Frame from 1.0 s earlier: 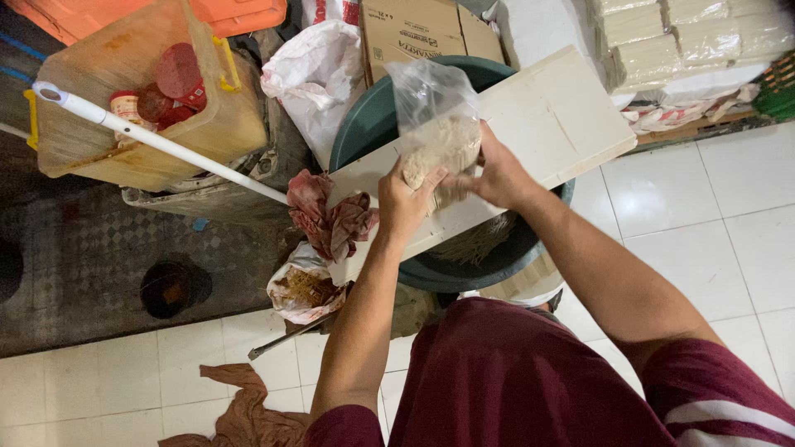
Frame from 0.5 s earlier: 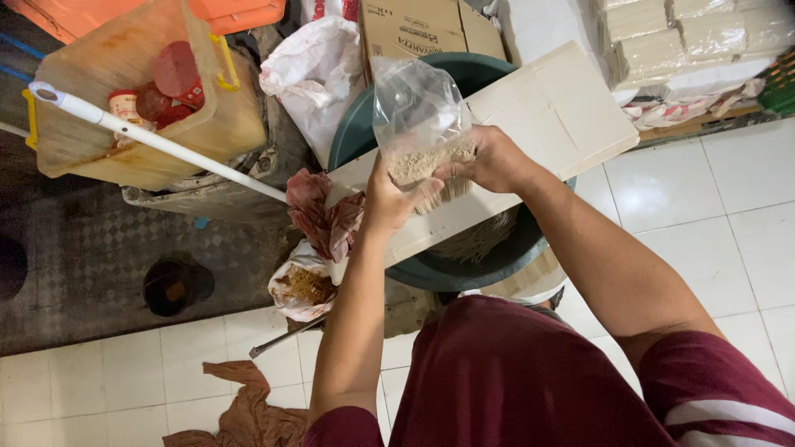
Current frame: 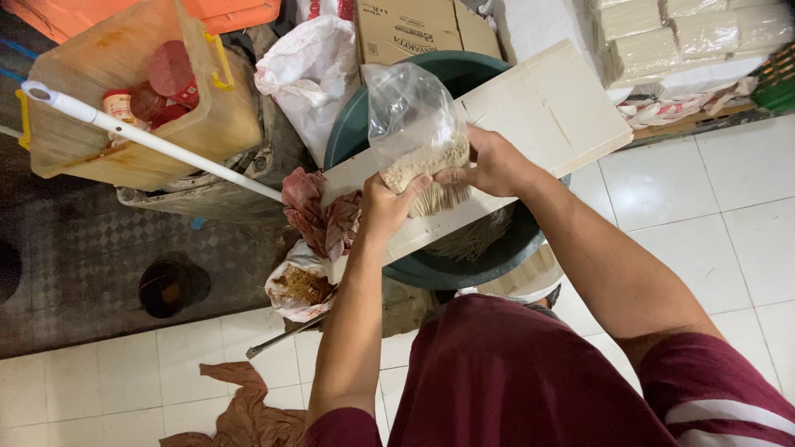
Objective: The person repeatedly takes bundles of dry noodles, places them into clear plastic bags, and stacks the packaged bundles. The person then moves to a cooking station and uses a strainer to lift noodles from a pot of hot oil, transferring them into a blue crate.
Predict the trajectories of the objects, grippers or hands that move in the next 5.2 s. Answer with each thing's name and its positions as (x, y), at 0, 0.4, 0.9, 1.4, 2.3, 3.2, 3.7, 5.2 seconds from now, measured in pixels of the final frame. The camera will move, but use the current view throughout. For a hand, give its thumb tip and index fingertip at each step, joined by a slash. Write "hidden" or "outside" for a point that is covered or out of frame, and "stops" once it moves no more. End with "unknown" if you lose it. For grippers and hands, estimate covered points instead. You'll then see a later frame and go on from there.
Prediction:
clear plastic bag of dry noodles: (424, 155) (428, 156) (431, 154) (427, 156) (421, 158) (424, 154) (451, 193) (435, 143)
left hand: (434, 180)/(420, 154) (437, 187)/(421, 161) (447, 185)/(417, 150) (436, 182)/(419, 162) (425, 179)/(406, 152) (431, 181)/(415, 159) (431, 192)/(435, 194) (435, 163)/(423, 139)
right hand: (440, 180)/(436, 142) (442, 180)/(438, 147) (443, 190)/(436, 142) (440, 179)/(439, 147) (439, 181)/(435, 149) (439, 178)/(436, 148) (470, 181)/(460, 178) (450, 166)/(454, 129)

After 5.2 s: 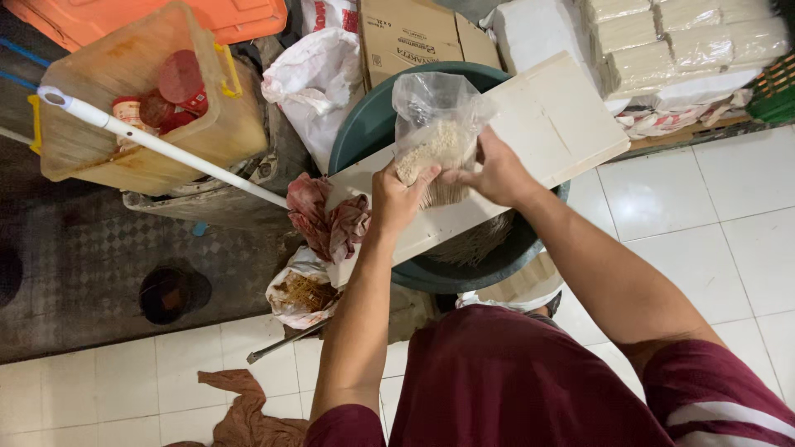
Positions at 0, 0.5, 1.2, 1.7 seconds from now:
left hand: (437, 169)/(425, 146) (440, 178)/(425, 152) (445, 194)/(427, 168) (437, 183)/(422, 158)
right hand: (451, 171)/(456, 135) (444, 177)/(439, 146) (449, 190)/(444, 162) (443, 176)/(442, 147)

